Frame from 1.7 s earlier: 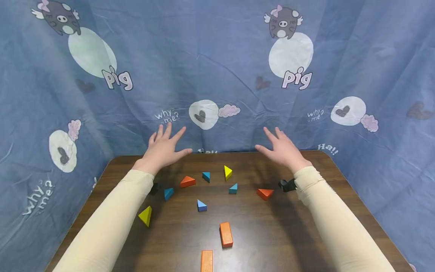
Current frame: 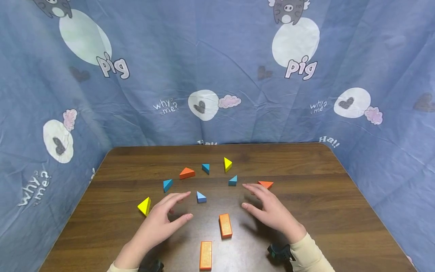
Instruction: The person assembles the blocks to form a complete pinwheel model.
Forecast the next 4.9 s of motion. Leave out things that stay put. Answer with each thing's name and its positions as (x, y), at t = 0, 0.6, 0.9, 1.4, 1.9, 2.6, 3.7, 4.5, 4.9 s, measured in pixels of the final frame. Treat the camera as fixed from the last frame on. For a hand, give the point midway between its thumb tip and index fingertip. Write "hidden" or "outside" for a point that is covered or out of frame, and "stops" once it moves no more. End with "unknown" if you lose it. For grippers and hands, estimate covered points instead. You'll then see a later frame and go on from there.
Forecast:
orange rectangular block: (226, 225) (226, 225) (226, 225) (226, 225) (226, 225) (226, 224) (214, 222) (210, 222) (209, 223)
left hand: (185, 204) (192, 226) (195, 235) (197, 247) (198, 251) (198, 251) (198, 251) (199, 247) (199, 246)
right hand: (237, 194) (227, 210) (225, 213) (222, 219) (221, 221) (221, 221) (210, 219) (204, 219) (204, 220)

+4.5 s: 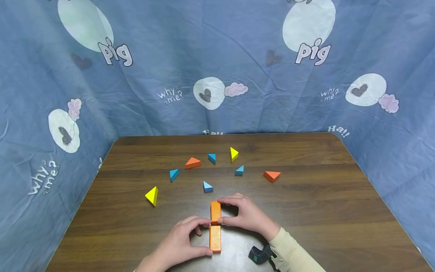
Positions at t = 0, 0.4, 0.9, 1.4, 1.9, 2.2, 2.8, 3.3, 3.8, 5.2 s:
left hand: (206, 237) (206, 236) (206, 236) (206, 236) (206, 230) stops
right hand: (211, 210) (210, 211) (211, 209) (212, 210) (213, 208) (214, 206) (214, 204) (215, 204) (216, 193) (201, 187)

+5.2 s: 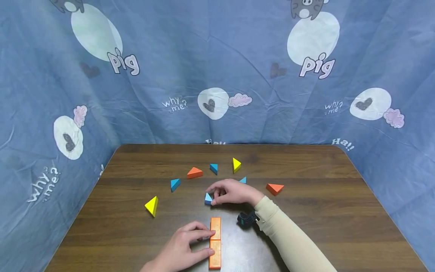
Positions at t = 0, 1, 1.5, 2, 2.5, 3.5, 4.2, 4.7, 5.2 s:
small blue triangular block: (208, 199) (215, 205) (215, 211) stops
right hand: (202, 197) (210, 203) (210, 208) (209, 212) (209, 212) (209, 210) (220, 201) (250, 186) (272, 182)

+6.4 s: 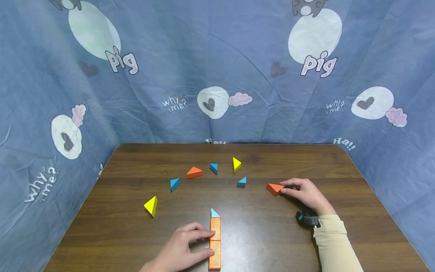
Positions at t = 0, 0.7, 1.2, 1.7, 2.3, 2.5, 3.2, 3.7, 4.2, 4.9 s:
red triangular block: (275, 189) (272, 191) (258, 194) (248, 194) (233, 197) (230, 197) (222, 206) (221, 210) stops
right hand: (273, 187) (271, 191) (258, 194) (247, 195) (232, 196) (229, 197) (221, 204) (220, 208) stops

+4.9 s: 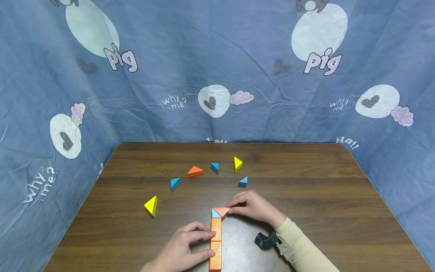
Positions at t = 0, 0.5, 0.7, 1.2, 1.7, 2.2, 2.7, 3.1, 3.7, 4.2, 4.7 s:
small blue triangular block: (243, 182) (243, 182) (243, 182) (243, 182) (243, 182) (243, 182) (243, 182) (243, 182) (243, 182) (244, 181) (235, 184)
right hand: (220, 209) (220, 209) (220, 209) (226, 199) (239, 182) (242, 178) (240, 179) (239, 179) (240, 179) (239, 178) (230, 182)

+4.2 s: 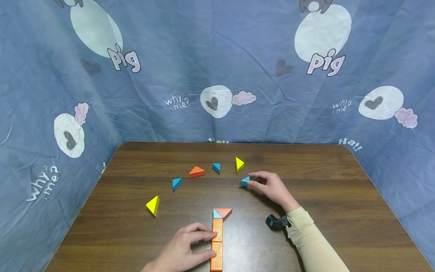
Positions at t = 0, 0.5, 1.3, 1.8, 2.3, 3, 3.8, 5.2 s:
small blue triangular block: (245, 181) (236, 185) (221, 197) (219, 200) (218, 202) stops
right hand: (241, 179) (232, 182) (218, 194) (215, 197) (215, 199) (214, 200) (212, 199) (215, 195)

